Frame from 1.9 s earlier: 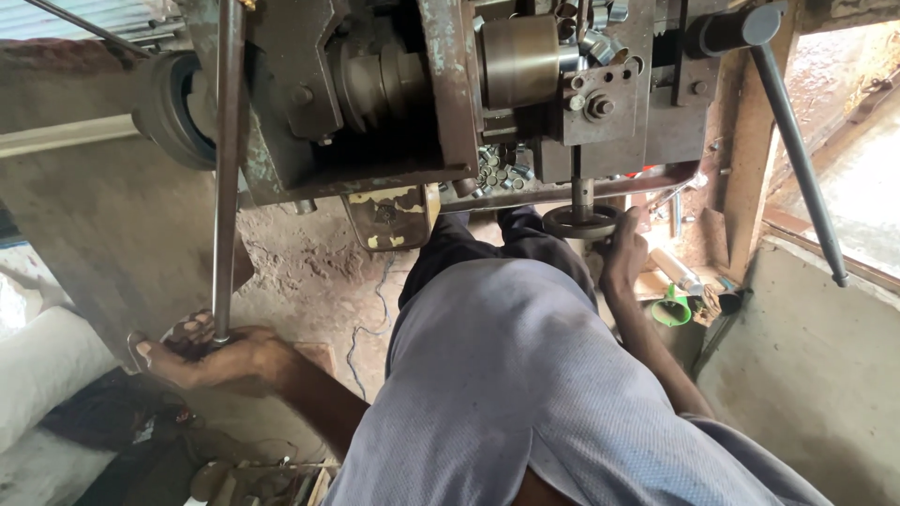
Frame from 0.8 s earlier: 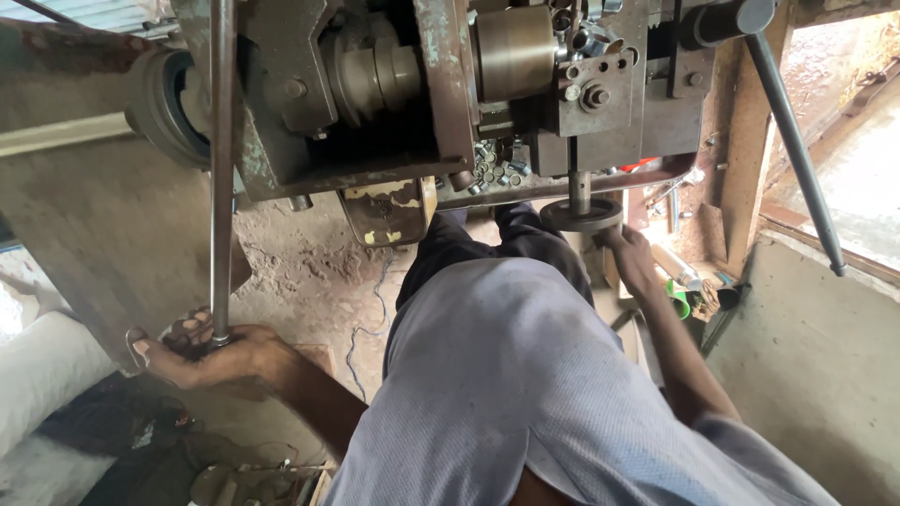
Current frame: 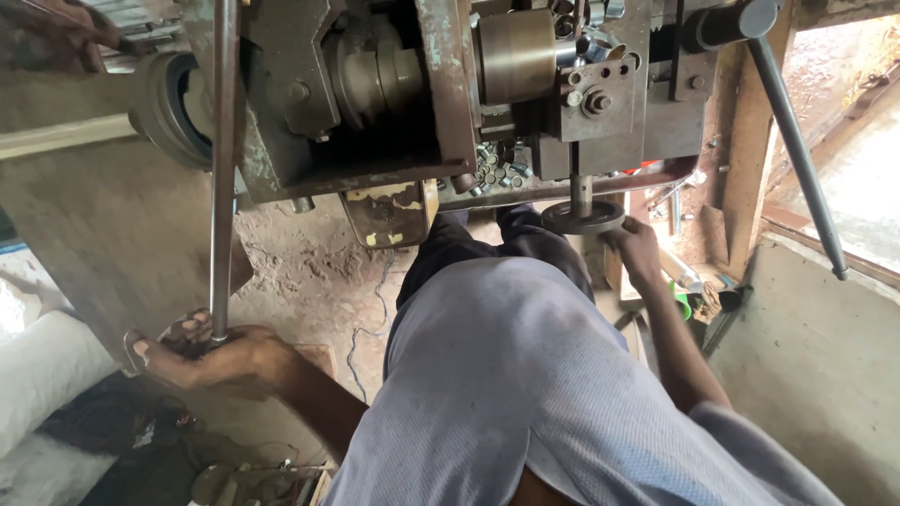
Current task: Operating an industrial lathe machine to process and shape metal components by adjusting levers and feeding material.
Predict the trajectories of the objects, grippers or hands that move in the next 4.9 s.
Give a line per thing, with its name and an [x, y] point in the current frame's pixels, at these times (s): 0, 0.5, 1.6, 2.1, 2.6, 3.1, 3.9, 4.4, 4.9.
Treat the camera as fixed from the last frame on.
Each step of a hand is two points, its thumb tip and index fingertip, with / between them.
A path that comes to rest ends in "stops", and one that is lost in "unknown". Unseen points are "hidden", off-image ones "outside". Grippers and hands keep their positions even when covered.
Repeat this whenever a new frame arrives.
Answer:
left hand: [140, 352]/[135, 324] [152, 352]/[139, 322] [149, 352]/[138, 320] [143, 349]/[130, 318] [143, 350]/[136, 318] [144, 345]/[135, 315] [145, 344]/[140, 316] [189, 332]/[139, 344] [147, 349]/[137, 316]
right hand: [598, 233]/[590, 227] [649, 211]/[607, 220] [570, 247]/[563, 250] [535, 238]/[538, 240] [589, 226]/[579, 245] [654, 206]/[613, 235] [596, 239]/[583, 250] [542, 234]/[540, 235] [553, 236]/[548, 242]

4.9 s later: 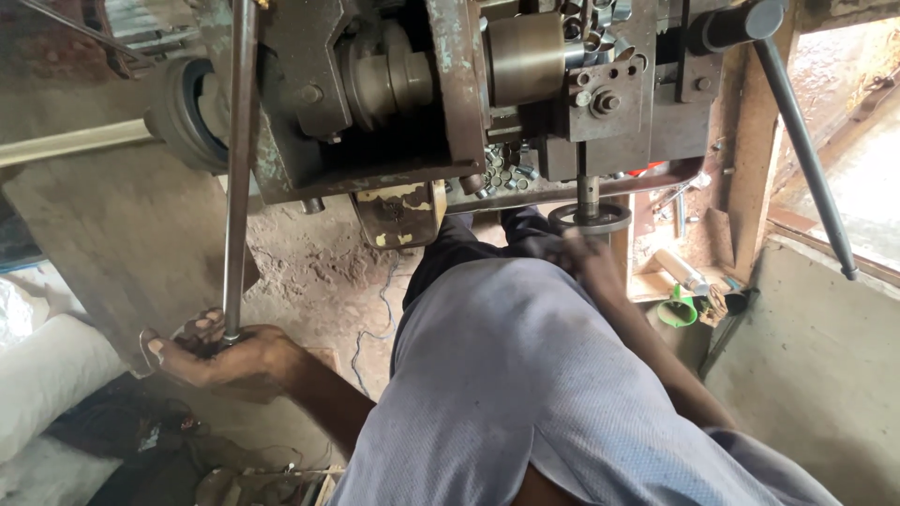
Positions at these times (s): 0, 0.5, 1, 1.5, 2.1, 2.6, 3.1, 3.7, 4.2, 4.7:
left hand: [160, 354]/[150, 322] [157, 349]/[150, 321] [207, 345]/[164, 336] [209, 340]/[163, 342] [178, 353]/[155, 331] [159, 353]/[152, 325] [157, 352]/[152, 324] [207, 365]/[160, 334] [158, 357]/[152, 330] [159, 352]/[150, 328]
right hand: [558, 237]/[554, 244] [659, 208]/[622, 241] [553, 227]/[550, 250] [557, 238]/[554, 240] [608, 226]/[605, 216] [653, 210]/[609, 218] [653, 205]/[616, 235] [609, 247]/[595, 250] [552, 234]/[548, 236] [562, 241]/[560, 247]

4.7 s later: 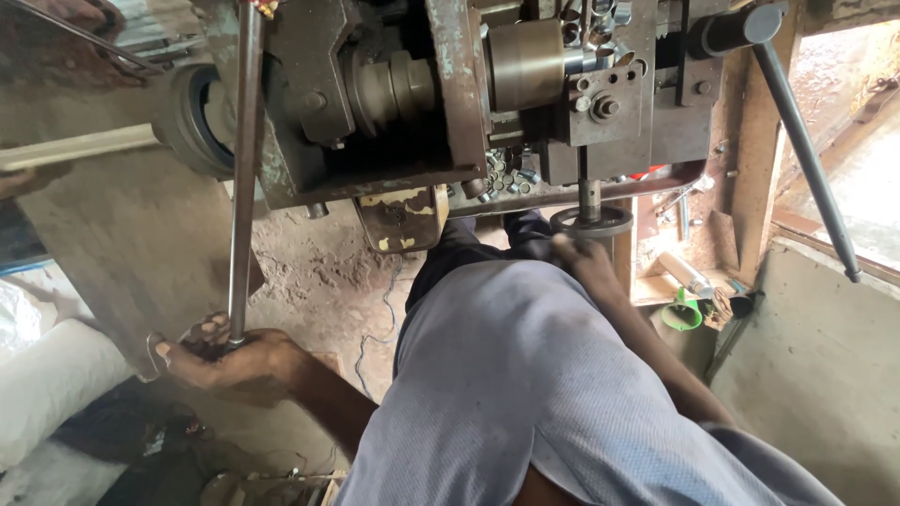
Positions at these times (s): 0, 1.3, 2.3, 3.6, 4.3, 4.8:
left hand: [163, 353]/[153, 329] [176, 364]/[157, 329] [200, 338]/[153, 345] [200, 349]/[166, 338] [196, 331]/[163, 347] [160, 355]/[149, 328]
right hand: [565, 243]/[563, 248] [613, 243]/[604, 245] [560, 244]/[561, 229] [585, 228]/[580, 240] [565, 244]/[560, 242] [566, 242]/[560, 254]

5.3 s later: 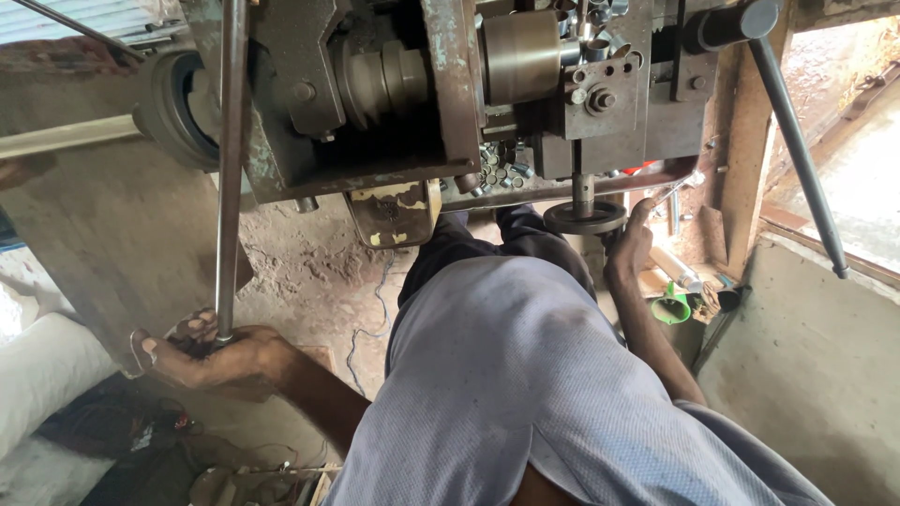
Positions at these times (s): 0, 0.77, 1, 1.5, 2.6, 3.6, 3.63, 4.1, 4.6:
left hand: [148, 348]/[137, 323] [155, 356]/[140, 324] [155, 359]/[148, 329] [188, 341]/[143, 350] [149, 353]/[131, 330] [214, 345]/[172, 356] [210, 342]/[170, 354] [150, 359]/[132, 331] [150, 350]/[139, 322]
right hand: [654, 204]/[610, 232] [573, 227]/[568, 226] [569, 250]/[560, 255] [546, 242]/[542, 243] [653, 207]/[618, 241] [577, 227]/[558, 220] [576, 227]/[557, 220] [596, 239]/[593, 227] [646, 211]/[601, 225]

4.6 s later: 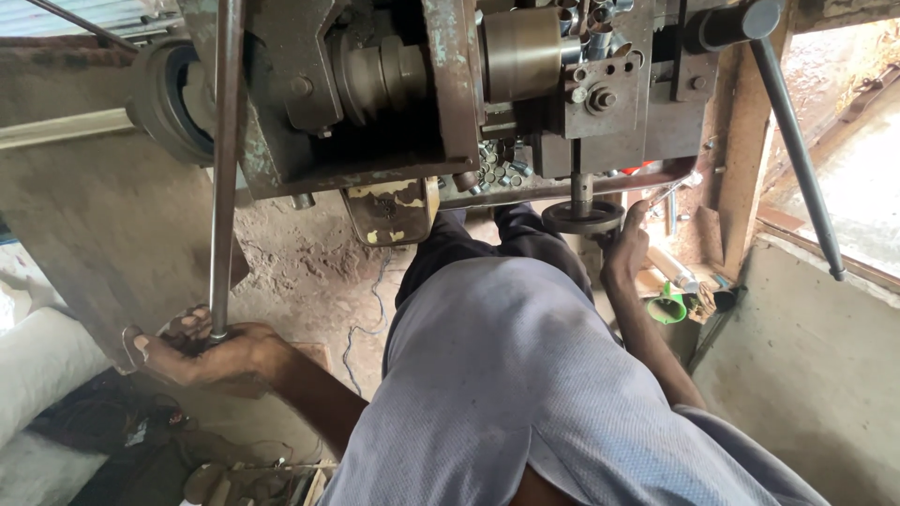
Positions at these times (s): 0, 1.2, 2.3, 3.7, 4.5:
left hand: [145, 346]/[133, 317] [143, 354]/[130, 325] [211, 325]/[166, 356] [188, 340]/[150, 353] [191, 346]/[146, 344]
right hand: [647, 206]/[601, 220] [561, 251]/[555, 252] [550, 233]/[545, 218] [649, 211]/[614, 247] [579, 230]/[568, 227]

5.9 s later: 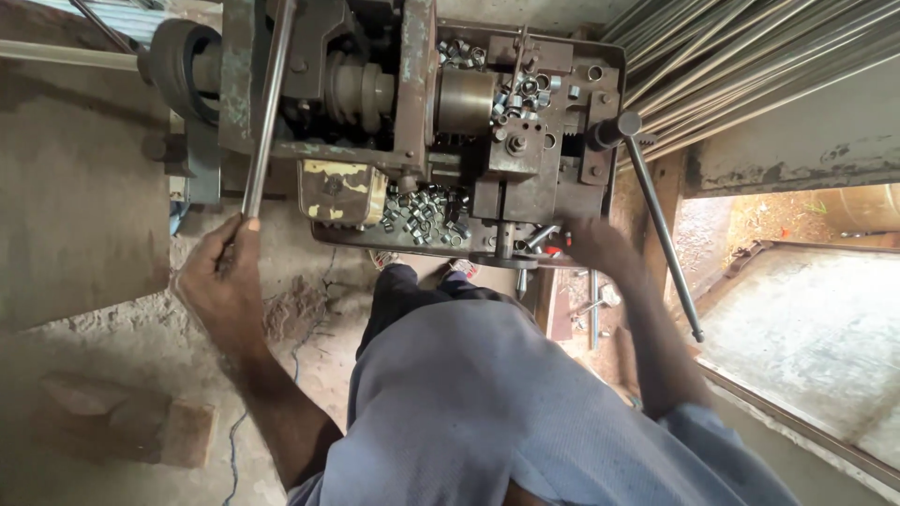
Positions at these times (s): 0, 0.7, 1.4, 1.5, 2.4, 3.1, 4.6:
long shiny steel lever: [271, 98] [269, 108] [268, 128] [271, 127] [277, 98] [274, 103] [273, 127]
left hand: [250, 227]/[231, 214] [263, 230]/[253, 216] [263, 231]/[256, 219] [267, 233]/[257, 222] [265, 236]/[258, 221] [265, 239]/[254, 225] [266, 243]/[255, 233]
right hand: [546, 241]/[553, 236] [539, 168]/[549, 61] [543, 119]/[528, 77] [546, 107]/[524, 75] [524, 114]/[533, 70] [509, 116]/[507, 79] [515, 96]/[516, 82]

